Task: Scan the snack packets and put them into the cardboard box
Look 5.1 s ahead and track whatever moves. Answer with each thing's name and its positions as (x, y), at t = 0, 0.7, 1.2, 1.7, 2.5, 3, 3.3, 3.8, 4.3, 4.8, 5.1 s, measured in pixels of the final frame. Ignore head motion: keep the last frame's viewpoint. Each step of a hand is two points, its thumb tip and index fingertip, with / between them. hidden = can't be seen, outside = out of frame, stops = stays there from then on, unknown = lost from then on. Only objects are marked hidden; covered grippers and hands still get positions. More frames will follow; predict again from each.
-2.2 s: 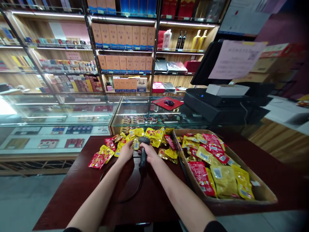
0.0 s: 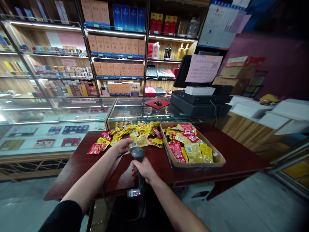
black handheld barcode scanner: (139, 160) (139, 160) (139, 160) (139, 159) (162, 136) (192, 129) (191, 128) (154, 130) (140, 134) (142, 142) (145, 149)
pale yellow snack packet: (140, 142) (139, 141) (139, 141) (142, 138) (146, 133) (177, 127) stops
pale yellow snack packet: hidden hidden hidden hidden hidden hidden hidden (135, 133) (134, 134) (135, 138) (136, 143)
right hand: (131, 161)/(133, 164) (133, 162)/(133, 164) (133, 160)/(133, 163) (133, 159)/(133, 162) (157, 134)/(157, 132) (188, 125)/(187, 125) (187, 124)/(187, 123) (149, 129)/(149, 129) (136, 133)/(136, 133) (138, 140)/(137, 140) (142, 146)/(140, 144)

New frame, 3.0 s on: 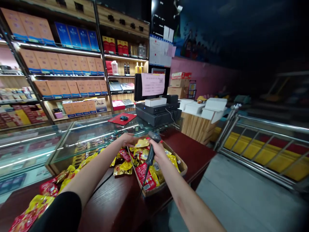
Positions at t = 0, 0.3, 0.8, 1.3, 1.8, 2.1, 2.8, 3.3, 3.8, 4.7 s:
black handheld barcode scanner: (153, 144) (152, 144) (115, 157) (102, 165) (103, 178) (106, 188) (97, 206) (88, 220) outside outside
pale yellow snack packet: hidden hidden (93, 168) (94, 168) (92, 175) (95, 183) (91, 183) (94, 180) (93, 181) (93, 183)
left hand: (136, 139)/(135, 135) (133, 142)/(133, 139) (91, 162)/(92, 159) (90, 172)/(91, 167) (84, 185)/(82, 182) (89, 192)/(92, 187) (84, 179)/(90, 175) (86, 177)/(90, 172) (83, 181)/(88, 174) (83, 182)/(89, 176)
right hand: (148, 141)/(149, 141) (147, 141)/(147, 139) (109, 159)/(109, 158) (96, 166)/(97, 166) (97, 177)/(97, 176) (101, 187)/(100, 183) (85, 213)/(89, 209) (75, 226)/(79, 231) outside outside

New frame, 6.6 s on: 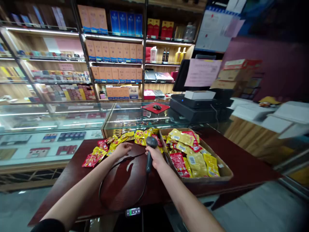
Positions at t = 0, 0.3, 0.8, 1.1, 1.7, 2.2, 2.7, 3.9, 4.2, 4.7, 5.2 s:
black handheld barcode scanner: hidden (139, 152) (146, 154) (149, 154) (145, 146) (139, 165) (138, 176) (139, 178) (143, 173) (180, 157) (203, 156)
bright yellow snack packet: (112, 150) (112, 150) (137, 149) (139, 150) (136, 147) (133, 141) (136, 144) (136, 149) (137, 147) (167, 151) (185, 148)
bright yellow snack packet: (99, 153) (95, 156) (108, 156) (115, 155) (134, 155) stops
red snack packet: (91, 160) (88, 162) (119, 157) (122, 157) (125, 158) stops
crinkled red snack packet: (103, 145) (102, 144) (122, 145) (124, 146) hidden hidden hidden hidden hidden (126, 146) (126, 146)
left hand: (133, 148)/(134, 146) (112, 153)/(110, 145) (136, 157)/(136, 153) (139, 155)/(140, 153) (138, 145)/(135, 145) (135, 146)/(129, 143) (138, 146)/(131, 145) (137, 150)/(132, 148) (139, 152)/(132, 149) (167, 152)/(164, 151) (184, 149)/(179, 143)

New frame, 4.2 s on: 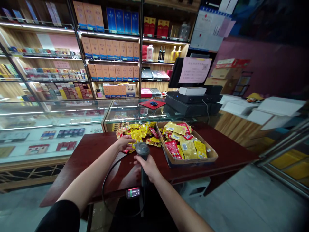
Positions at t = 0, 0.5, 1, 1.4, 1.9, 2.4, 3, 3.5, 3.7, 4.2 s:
black handheld barcode scanner: (142, 157) (174, 142) (193, 140) (171, 140) (148, 150) (150, 144) (148, 142) (142, 152) stops
bright yellow snack packet: (137, 137) (163, 139) (179, 137) stops
bright yellow snack packet: (134, 144) (134, 144) (134, 144) (134, 142) (134, 140) (136, 141) (134, 134) stops
left hand: (138, 141)/(132, 139) (163, 139)/(160, 139) (178, 137)/(174, 133) (148, 141)/(148, 137) (134, 146)/(135, 147) (130, 137)/(130, 139) (134, 135)/(135, 134) stops
right hand: (137, 155)/(137, 156) (169, 139)/(167, 137) (188, 136)/(187, 135) (165, 137)/(162, 137) (142, 147)/(142, 150) (146, 142)/(144, 141) (143, 140)/(142, 140) (135, 151)/(138, 157) (133, 150)/(136, 157) (134, 148)/(135, 156)

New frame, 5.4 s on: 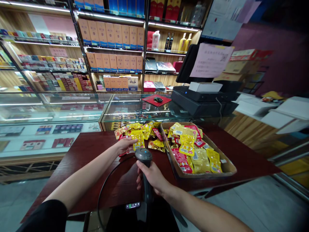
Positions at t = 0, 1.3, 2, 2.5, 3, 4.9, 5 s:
black handheld barcode scanner: (145, 165) (207, 149) (183, 144) (145, 151) (143, 151) (139, 170) (139, 169)
bright yellow snack packet: (138, 139) (187, 134) (184, 144) (183, 151) stops
red snack packet: (126, 152) (126, 152) (126, 152) (125, 151) (128, 142) hidden (134, 141)
left hand: (139, 140)/(139, 140) (187, 135)/(182, 134) (155, 128)/(152, 127) (127, 154)/(125, 149) (126, 144)/(127, 141) unknown
right hand: (137, 160)/(139, 168) (203, 140)/(199, 138) (179, 138)/(175, 136) (139, 146)/(139, 146) (137, 145)/(137, 147) (129, 167)/(130, 169) (130, 168)/(131, 169)

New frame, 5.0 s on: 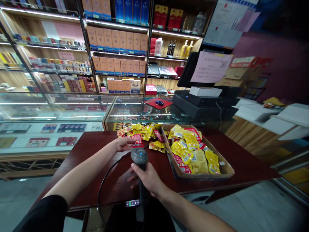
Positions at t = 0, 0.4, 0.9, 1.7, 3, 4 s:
black handheld barcode scanner: (141, 166) (141, 166) (141, 165) (192, 140) (145, 140) (146, 145)
red snack packet: (136, 140) (137, 140) (150, 138) (174, 134) (210, 153) (210, 153)
right hand: (132, 164)/(133, 166) (133, 163)/(133, 165) (133, 162)/(134, 164) (185, 137)/(185, 135) (139, 138)/(139, 137) (140, 141)/(140, 141)

